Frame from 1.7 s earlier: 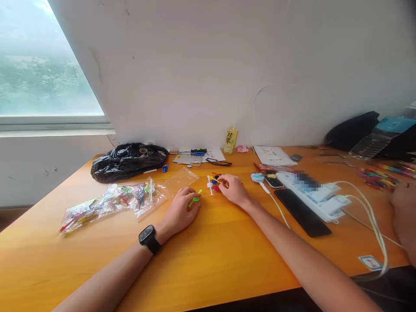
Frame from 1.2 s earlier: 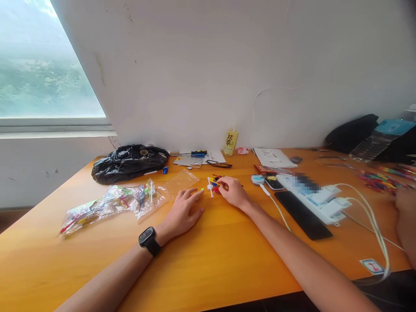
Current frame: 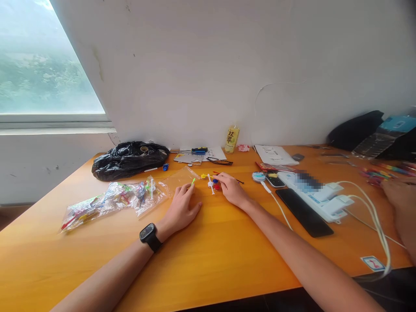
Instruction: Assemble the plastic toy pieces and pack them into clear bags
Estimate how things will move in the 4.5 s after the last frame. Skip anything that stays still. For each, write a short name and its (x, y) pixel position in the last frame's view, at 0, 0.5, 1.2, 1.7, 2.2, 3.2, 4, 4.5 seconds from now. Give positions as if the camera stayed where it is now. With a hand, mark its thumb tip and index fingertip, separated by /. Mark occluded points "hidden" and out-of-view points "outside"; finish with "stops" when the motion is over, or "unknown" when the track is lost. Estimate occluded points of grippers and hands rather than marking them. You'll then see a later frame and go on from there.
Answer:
yellow plastic stick: (209, 177) (204, 191) (202, 199) (195, 197) (194, 198) (194, 197) (200, 190) (194, 193)
yellow round toy hub: (203, 177) (201, 195) (195, 191) stops
white plastic propeller toy: (211, 184) (208, 192) (209, 194) hidden hidden hidden (208, 194) (208, 194)
left hand: (199, 202)/(201, 187) (199, 201)/(202, 193) (198, 194)/(194, 192) (203, 197)/(202, 192) (204, 197)/(202, 193) (203, 196)/(200, 196) (201, 194)/(198, 193) (199, 194)/(197, 193)
right hand: (221, 181)/(210, 178) (217, 183)/(209, 186) (211, 191)/(209, 191) (204, 193)/(202, 193) (205, 193)/(203, 193) (203, 193)/(202, 193) (210, 191)/(204, 181) (208, 192)/(201, 188)

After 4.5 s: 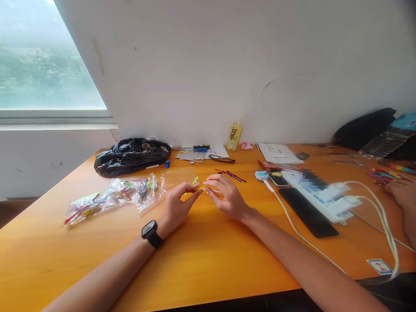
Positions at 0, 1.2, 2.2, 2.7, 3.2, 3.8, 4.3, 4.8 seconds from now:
yellow plastic stick: (196, 191) hidden (194, 190) (194, 191) (199, 188) (204, 190) (204, 190) (204, 185)
left hand: (201, 192)/(198, 190) (200, 192)/(195, 191) (200, 191)/(194, 190) (201, 192)/(195, 191) (202, 191)/(198, 187) (202, 193)/(202, 190) (204, 193)/(202, 190) (202, 192)/(205, 185)
right hand: (210, 189)/(203, 186) (208, 194)/(196, 189) (211, 180)/(209, 178) (230, 165)/(231, 162) (211, 183)/(207, 176) (214, 178)/(206, 176) (224, 171)/(219, 194) (220, 174)/(218, 199)

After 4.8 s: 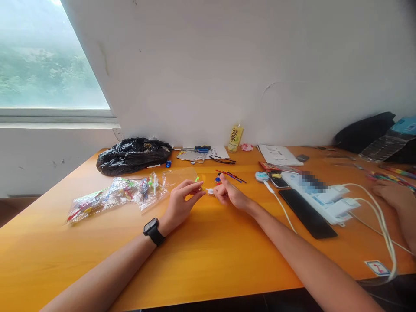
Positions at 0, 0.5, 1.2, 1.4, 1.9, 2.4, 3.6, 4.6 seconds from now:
yellow plastic stick: (205, 185) (206, 186) (202, 182) (203, 187) (203, 180) hidden (199, 196) (194, 213)
yellow round toy hub: (202, 189) (202, 189) (199, 188) (199, 188) (199, 187) hidden (197, 193) (195, 203)
white plastic propeller toy: (211, 192) (211, 192) (211, 192) (211, 192) (211, 192) (211, 192) (205, 193) (201, 203)
left hand: (203, 192)/(206, 185) (204, 192)/(206, 186) (200, 188)/(199, 187) (199, 187)/(199, 185) (198, 186)/(198, 184) (197, 184)/(198, 187) (196, 189)/(199, 192) (208, 203)/(208, 201)
right hand: (221, 174)/(219, 200) (222, 171)/(207, 175) (216, 183)/(215, 196) (218, 179)/(214, 189) (215, 182)/(209, 188) (213, 185)/(221, 202) (206, 195)/(204, 196) (232, 179)/(231, 178)

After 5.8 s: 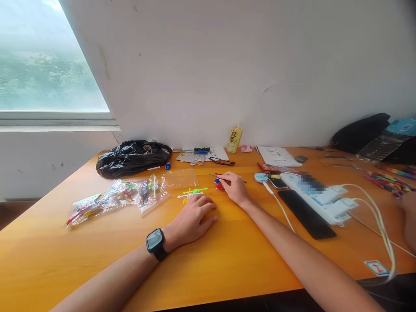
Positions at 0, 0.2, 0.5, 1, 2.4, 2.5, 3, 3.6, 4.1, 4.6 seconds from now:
blue plastic stick: (220, 177) (221, 178) (219, 178) (217, 179) (204, 187) (204, 187) (205, 187) (204, 187) (207, 192) (204, 206)
blue round toy hub: (217, 181) (217, 181) (217, 181) (217, 182) (202, 187) (202, 186) (202, 187) (201, 185) (205, 194) (199, 207)
red plastic stick: (229, 176) (229, 176) (229, 176) (229, 176) (229, 176) (229, 176) (227, 175) (226, 175) (226, 174) (219, 179)
left hand: (217, 218)/(221, 212) (216, 217)/(219, 212) (216, 217)/(219, 212) (220, 225)/(227, 214) (204, 187)/(205, 181) (203, 186)/(203, 181) (202, 187)/(201, 184) (201, 185)/(202, 182) (209, 198)/(204, 185) (205, 206)/(210, 208)
right hand: (220, 178)/(215, 177) (221, 178)/(214, 178) (220, 179)/(214, 179) (220, 181)/(213, 181) (207, 190)/(203, 180) (210, 186)/(207, 175) (227, 169)/(233, 195) (231, 173)/(229, 171) (229, 175)/(227, 177) (218, 181)/(218, 178)

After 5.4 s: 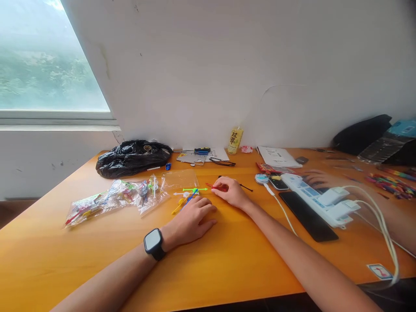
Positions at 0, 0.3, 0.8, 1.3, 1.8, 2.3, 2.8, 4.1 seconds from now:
red plastic stick: (214, 187) (214, 187) (213, 188) (215, 175) (205, 186) (206, 190) (206, 189) (214, 212)
red round toy hub: (214, 188) (214, 188) (215, 188) (218, 178) (205, 188) (204, 188) (204, 189) (212, 212)
black plastic stick: (244, 186) (244, 186) (244, 186) (244, 186) (244, 186) (240, 184) (237, 183) (223, 174)
left hand: (215, 220)/(219, 216) (213, 216)/(216, 213) (215, 219)/(217, 224) (211, 209)/(215, 206) (205, 193)/(203, 188) (201, 192)/(203, 189) (204, 194)/(204, 192) (212, 215)/(218, 219)
right hand: (212, 189)/(214, 190) (212, 190)/(215, 191) (214, 190)/(213, 190) (215, 182)/(212, 173) (208, 192)/(206, 182) (229, 168)/(233, 194) (240, 175)/(239, 176) (224, 176)/(224, 178)

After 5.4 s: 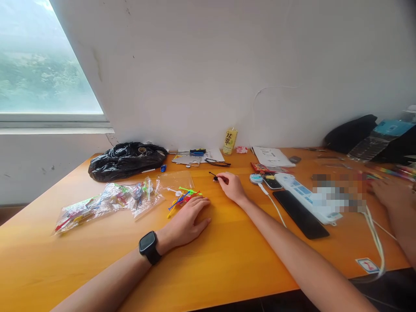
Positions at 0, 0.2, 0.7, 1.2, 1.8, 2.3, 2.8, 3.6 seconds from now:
black plastic stick: (216, 176) (216, 176) (215, 176) (215, 177) (214, 179) (206, 180) (193, 194) (198, 192)
black round toy hub: (215, 179) (215, 179) (215, 179) (215, 179) (215, 180) (208, 181) (196, 193) (198, 191)
left hand: (209, 220)/(215, 205) (209, 219)/(213, 204) (209, 220)/(214, 208) (209, 221)/(216, 209) (210, 220)/(214, 207) (206, 211)/(207, 197) (201, 196)/(201, 192) (200, 196)/(200, 184)
right hand: (219, 178)/(215, 178) (219, 178)/(215, 178) (218, 179)/(215, 178) (216, 181)/(213, 178) (218, 181)/(214, 181) (210, 183)/(210, 182) (202, 197)/(201, 194) (203, 193)/(202, 192)

